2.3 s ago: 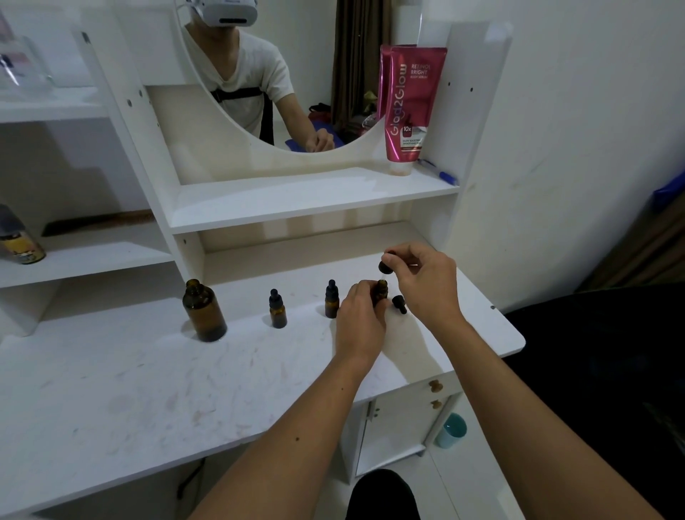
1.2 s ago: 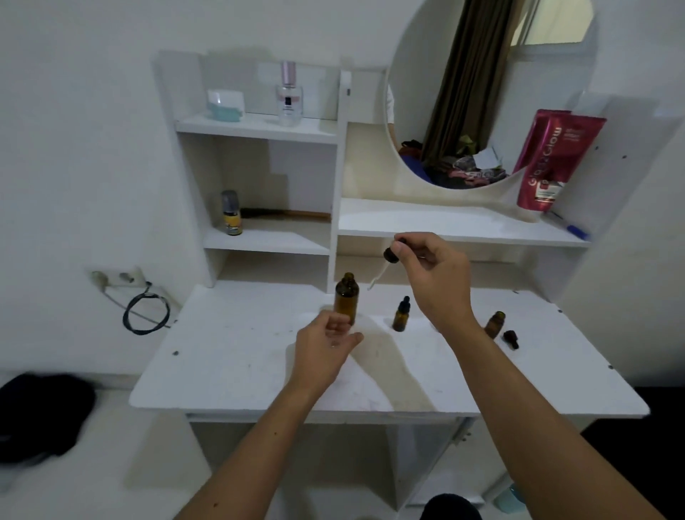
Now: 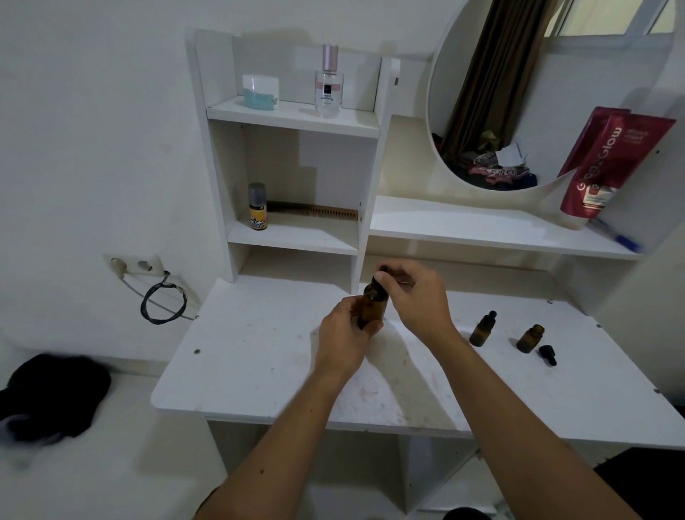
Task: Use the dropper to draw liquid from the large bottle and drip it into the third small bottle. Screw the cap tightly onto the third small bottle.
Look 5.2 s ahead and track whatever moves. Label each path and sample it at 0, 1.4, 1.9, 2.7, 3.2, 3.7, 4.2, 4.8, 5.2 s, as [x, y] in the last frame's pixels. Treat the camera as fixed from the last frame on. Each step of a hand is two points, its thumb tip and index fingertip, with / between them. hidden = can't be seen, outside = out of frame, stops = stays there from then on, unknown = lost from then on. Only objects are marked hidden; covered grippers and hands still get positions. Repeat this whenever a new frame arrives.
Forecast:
small black dropper cap: [548, 354] [548, 354] [557, 353] [560, 321] [543, 326] stops
left hand: [382, 318]/[365, 299] [525, 358]/[512, 327] [536, 343]/[528, 328] [536, 341]/[531, 328] stops
right hand: [382, 275]/[381, 267] [549, 358]/[561, 355] [563, 361]/[564, 359] [574, 327]/[569, 311] [553, 329]/[545, 315] [542, 330]/[548, 317] [555, 329]/[552, 321] [545, 334]/[545, 322] [546, 335]/[540, 322]

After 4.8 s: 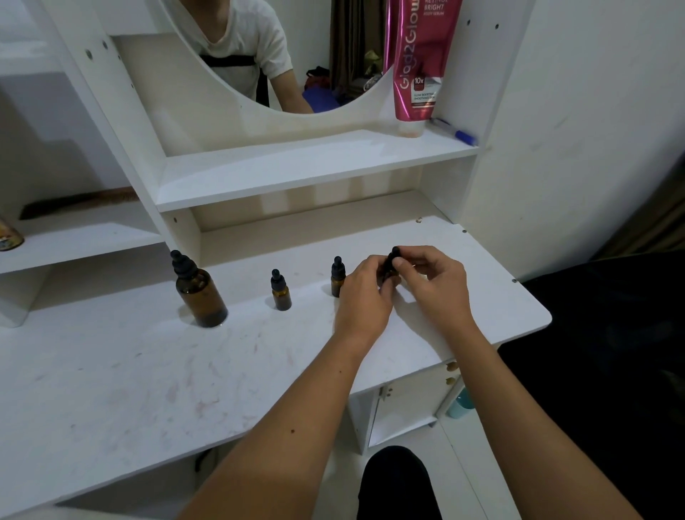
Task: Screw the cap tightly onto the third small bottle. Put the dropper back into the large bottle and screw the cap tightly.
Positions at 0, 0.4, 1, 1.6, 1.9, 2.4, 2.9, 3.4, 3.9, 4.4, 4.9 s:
left hand: [391, 273]/[391, 260] [391, 274]/[392, 262] [391, 276]/[390, 265] [390, 278]/[390, 265] [393, 288]/[378, 259] [337, 356]/[326, 319] [194, 347]/[165, 318] [210, 318]/[197, 291] stops
right hand: [399, 263]/[396, 251] [402, 262]/[394, 251] [399, 261]/[393, 251] [396, 263]/[396, 249] [400, 267]/[401, 250] [402, 298]/[418, 272] [201, 315]/[210, 283] [191, 271]/[186, 255] [173, 267]/[192, 254] [190, 259]/[184, 244] [190, 270]/[189, 260]

